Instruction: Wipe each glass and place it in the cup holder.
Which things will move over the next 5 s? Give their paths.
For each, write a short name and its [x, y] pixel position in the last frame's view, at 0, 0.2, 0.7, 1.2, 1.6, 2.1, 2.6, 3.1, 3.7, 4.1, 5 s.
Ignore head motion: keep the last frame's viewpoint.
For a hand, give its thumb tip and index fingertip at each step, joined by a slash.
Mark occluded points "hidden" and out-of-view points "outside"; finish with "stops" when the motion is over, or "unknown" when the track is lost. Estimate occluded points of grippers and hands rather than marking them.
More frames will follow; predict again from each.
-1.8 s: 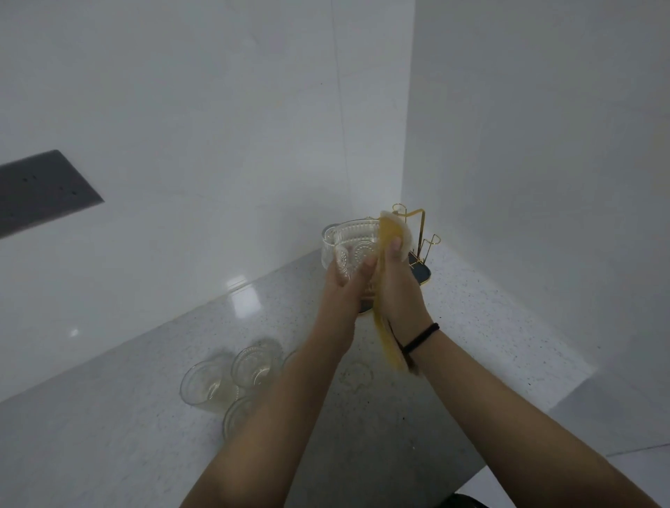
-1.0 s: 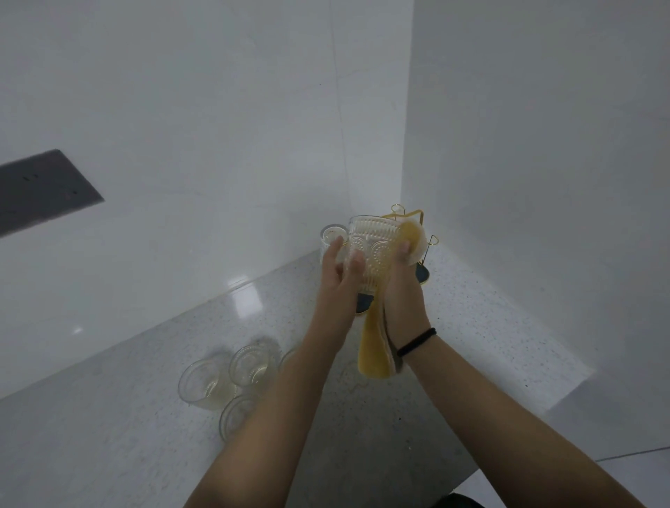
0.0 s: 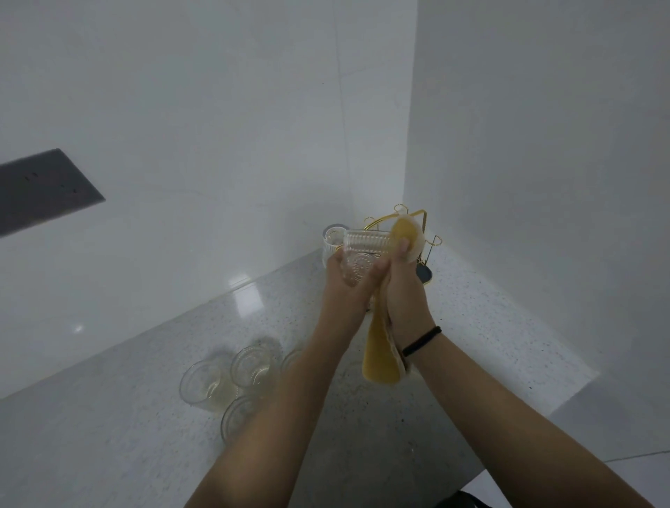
clear embossed drinking glass: [365, 262] [370, 264] [364, 256] [366, 252] [364, 251] [354, 268] [360, 293] [370, 318] [373, 310] [370, 318] [372, 331]
yellow cleaning cloth: [384, 300] [391, 308] [384, 293] [379, 293] [381, 291] [390, 299] [394, 319] [380, 336] [383, 349] [391, 334] [387, 354]
left hand: [385, 253]/[355, 245] [358, 247]/[373, 248] [357, 246]/[365, 245] [357, 255]/[354, 253] [377, 261]/[335, 249] [349, 257]/[335, 251] [354, 279]/[350, 274] [362, 281]/[366, 300] [353, 284]/[361, 289] [359, 289]/[375, 323] [345, 285]/[371, 317]
right hand: [398, 238]/[368, 243] [409, 227]/[370, 241] [407, 228]/[370, 242] [412, 230]/[383, 233] [413, 230]/[389, 219] [389, 225]/[368, 270] [371, 267]/[364, 296] [355, 367]/[342, 335] [358, 363]/[346, 326] [367, 375]/[361, 326] [357, 359]/[351, 341]

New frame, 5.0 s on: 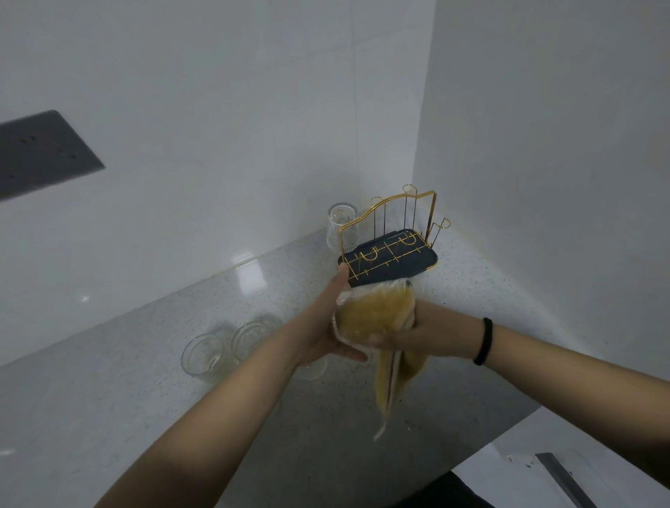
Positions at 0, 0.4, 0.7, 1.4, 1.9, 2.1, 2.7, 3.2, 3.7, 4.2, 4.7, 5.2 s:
clear embossed drinking glass: [375, 312] [372, 314] [373, 294] [382, 315] [386, 315] [386, 302] [385, 298] [385, 299] [383, 301] [384, 319] [351, 254] [356, 254]
yellow cleaning cloth: [389, 335] [378, 328] [393, 336] [387, 349] [391, 345] [394, 307] [416, 335] [400, 324] [410, 328] [418, 294] [381, 306] [399, 277]
left hand: [350, 265]/[375, 298] [360, 273]/[370, 297] [362, 277]/[362, 268] [376, 270]/[385, 295] [381, 270]/[387, 290] [377, 271]/[383, 272] [376, 282]/[378, 273] [373, 264]/[388, 282] [391, 298]/[391, 286] [398, 315]/[406, 298] [375, 240]/[366, 241] [369, 226]/[386, 239]
right hand: [360, 339]/[353, 321] [357, 357]/[346, 335] [373, 299]/[356, 291] [365, 345]/[352, 327] [370, 341]/[358, 320] [367, 327]/[360, 317] [376, 316]/[369, 310] [364, 335]/[357, 315] [380, 312]/[370, 302] [401, 310]/[390, 301] [395, 255]/[364, 260] [410, 232]/[377, 243]

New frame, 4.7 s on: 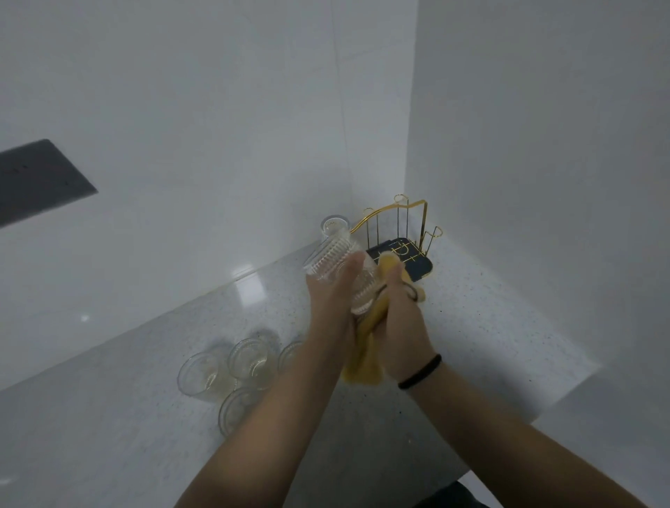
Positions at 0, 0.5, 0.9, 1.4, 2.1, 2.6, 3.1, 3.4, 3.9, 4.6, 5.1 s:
clear embossed drinking glass: [341, 268] [347, 268] [348, 257] [340, 271] [359, 307] [375, 305] [371, 287] [363, 282] [374, 277] [379, 268] [386, 266]
yellow cleaning cloth: [373, 319] [390, 290] [389, 288] [380, 294] [389, 309] [401, 320] [396, 298] [397, 309] [403, 307] [409, 296] [414, 288]
left hand: [363, 254]/[357, 254] [357, 240]/[376, 252] [367, 234]/[361, 246] [354, 248]/[363, 262] [389, 291]/[385, 284] [389, 290]/[376, 281] [368, 278]/[369, 275] [348, 266]/[383, 277] [361, 267]/[387, 282] [370, 257]/[383, 261] [374, 250]/[396, 263]
right hand: [384, 268]/[354, 274] [398, 245]/[367, 256] [407, 244]/[360, 250] [390, 250]/[365, 269] [395, 254]/[361, 274] [414, 230]/[403, 278] [404, 224]/[399, 267] [396, 225]/[400, 265] [414, 215]/[414, 258] [417, 208]/[421, 249] [419, 203]/[421, 241]

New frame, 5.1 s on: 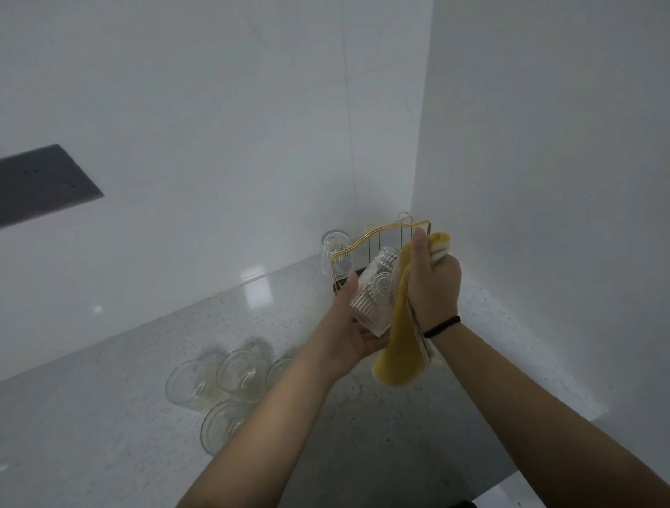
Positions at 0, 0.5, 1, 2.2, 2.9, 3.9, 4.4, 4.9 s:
clear embossed drinking glass: [377, 290] [388, 279] [376, 245] [376, 218] [375, 231] [368, 235] stops
yellow cleaning cloth: [403, 316] [413, 305] [418, 276] [412, 245] [410, 249] [411, 253] [372, 314] [351, 363]
left hand: [365, 274]/[389, 287] [370, 271]/[389, 275] [357, 245]/[359, 248] [389, 222]/[374, 205] [386, 219]/[370, 218] [368, 213]/[365, 217] [318, 283]/[321, 283] [307, 405]/[304, 348]
right hand: [414, 229]/[413, 268] [425, 222]/[423, 260] [445, 214]/[425, 233] [432, 205]/[417, 217] [434, 211]/[417, 216] [430, 211]/[413, 224] [386, 259]/[373, 279] [366, 312]/[351, 336]

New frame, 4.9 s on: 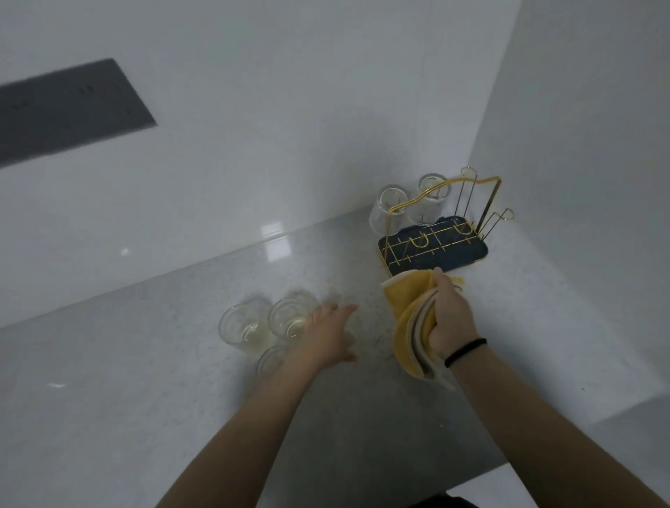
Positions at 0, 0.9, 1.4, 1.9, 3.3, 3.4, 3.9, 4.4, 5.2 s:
yellow cleaning cloth: [416, 319] [423, 281] [422, 287] [435, 286] [443, 277] [438, 281] [434, 282] [432, 280] [432, 291]
clear embossed drinking glass: [337, 337] [390, 261] [387, 254] [409, 233] stops
left hand: [358, 356]/[355, 301] [414, 230]/[379, 223] [414, 226]/[405, 233] [424, 233]/[391, 224] [425, 220]/[430, 219] [420, 215]/[406, 208] [418, 220]/[400, 205] [444, 222]/[412, 204] [408, 210]/[396, 199]
right hand: [436, 269]/[418, 292] [448, 223]/[410, 248] [426, 236]/[408, 231] [456, 221]/[419, 224] [484, 197]/[433, 203] [477, 201]/[427, 206] [466, 201]/[418, 207] [444, 208]/[417, 213] [464, 202]/[429, 205]

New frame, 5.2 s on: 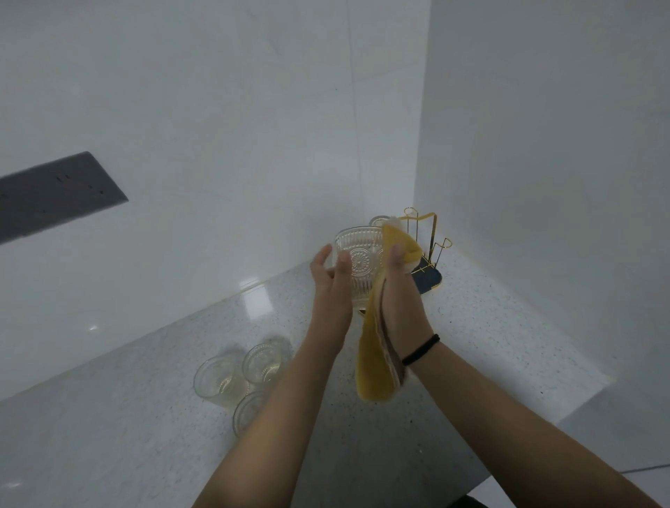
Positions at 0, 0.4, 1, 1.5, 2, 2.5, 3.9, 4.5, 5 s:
yellow cleaning cloth: [378, 314] [390, 306] [398, 307] [397, 316] [395, 318] [405, 310] [405, 305] [417, 314] [410, 317]
clear embossed drinking glass: [359, 265] [374, 267] [377, 282] [367, 292] [369, 296] [374, 299] [383, 306] [382, 303] [376, 306]
left hand: [346, 248]/[340, 240] [364, 252]/[379, 256] [375, 273]/[384, 275] [361, 273]/[354, 271] [362, 273]/[358, 271] [363, 291]/[359, 282] [361, 273]/[385, 290] [377, 296]/[368, 283] [376, 297]/[370, 286]
right hand: [384, 237]/[369, 243] [415, 234]/[372, 243] [418, 217]/[382, 249] [389, 248]/[363, 283] [367, 278]/[359, 289] [372, 303]/[358, 298] [383, 329]/[367, 312] [384, 317]/[369, 311] [377, 320]/[364, 311]

